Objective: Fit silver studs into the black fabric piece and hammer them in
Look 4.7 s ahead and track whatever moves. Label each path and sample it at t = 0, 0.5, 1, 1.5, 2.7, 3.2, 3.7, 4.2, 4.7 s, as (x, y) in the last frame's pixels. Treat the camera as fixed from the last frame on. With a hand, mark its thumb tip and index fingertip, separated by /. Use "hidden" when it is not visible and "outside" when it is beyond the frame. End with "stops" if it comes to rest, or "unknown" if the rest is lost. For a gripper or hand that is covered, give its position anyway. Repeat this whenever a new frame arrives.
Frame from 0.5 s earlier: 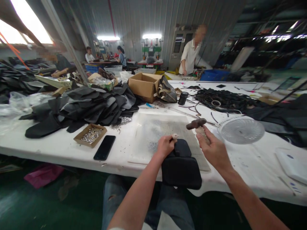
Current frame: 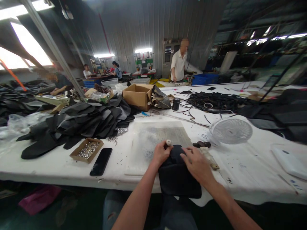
small white-topped punch tool: (168, 144) (156, 140) (139, 140) (139, 141) hidden (135, 143) (130, 150) (131, 153) (131, 155)
black fabric piece with ring: (179, 172) (178, 171) (214, 181) outside hidden hidden hidden hidden hidden
black fabric piece with ring: hidden hidden hidden hidden (101, 130) (131, 131) (143, 141) (157, 152) (157, 151)
left hand: (172, 147)/(171, 147) (160, 139)/(160, 141) (145, 141)/(144, 141) (144, 143)/(143, 142) unknown
right hand: (185, 155)/(184, 151) (177, 158)/(183, 150) (214, 164)/(206, 157) outside (96, 125)/(95, 122) (142, 116)/(141, 117) unknown

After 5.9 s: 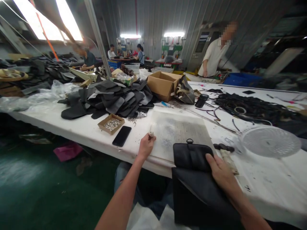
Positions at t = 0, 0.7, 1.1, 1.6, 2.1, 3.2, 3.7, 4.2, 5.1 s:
hammer with wrapped handle: (227, 158) (227, 158) (227, 158) (227, 158) (227, 158) (227, 158) (227, 158) (227, 158) (229, 148)
small white-topped punch tool: (151, 135) (152, 135) (160, 132) (181, 131) (181, 132) (180, 132) (181, 133) (184, 134) (186, 136)
black fabric piece with ring: (199, 179) (185, 161) (183, 161) (182, 162) (182, 161) (183, 163) (183, 163) (183, 163) (188, 164)
left hand: (155, 137)/(155, 139) (155, 137)/(155, 138) (166, 133)/(164, 133) (187, 135)/(185, 136) (185, 136)/(184, 136) (184, 136)/(184, 136) (184, 136)/(184, 137) (185, 137)/(185, 138) (186, 139)/(186, 140)
right hand: (208, 154)/(206, 158) (190, 144)/(189, 141) (184, 145)/(185, 139) (186, 145)/(186, 139) (186, 145)/(186, 139) (186, 145)/(186, 140) (186, 145)/(186, 140) (186, 145)/(186, 140) (229, 145)/(227, 152)

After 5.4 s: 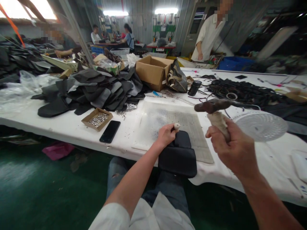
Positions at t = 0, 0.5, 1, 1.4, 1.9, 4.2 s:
hammer with wrapped handle: (217, 120) (250, 95) (216, 115) (203, 123) (214, 140) (214, 140)
small white-topped punch tool: (177, 127) (176, 127) (176, 128) (176, 128) (174, 126) (164, 119)
left hand: (177, 130)/(177, 131) (176, 130)/(176, 131) (176, 130)/(176, 131) (176, 131)/(176, 132) (176, 129)/(174, 129) (173, 121)/(169, 124)
right hand: (206, 129)/(209, 117) (207, 122)/(212, 107) unknown

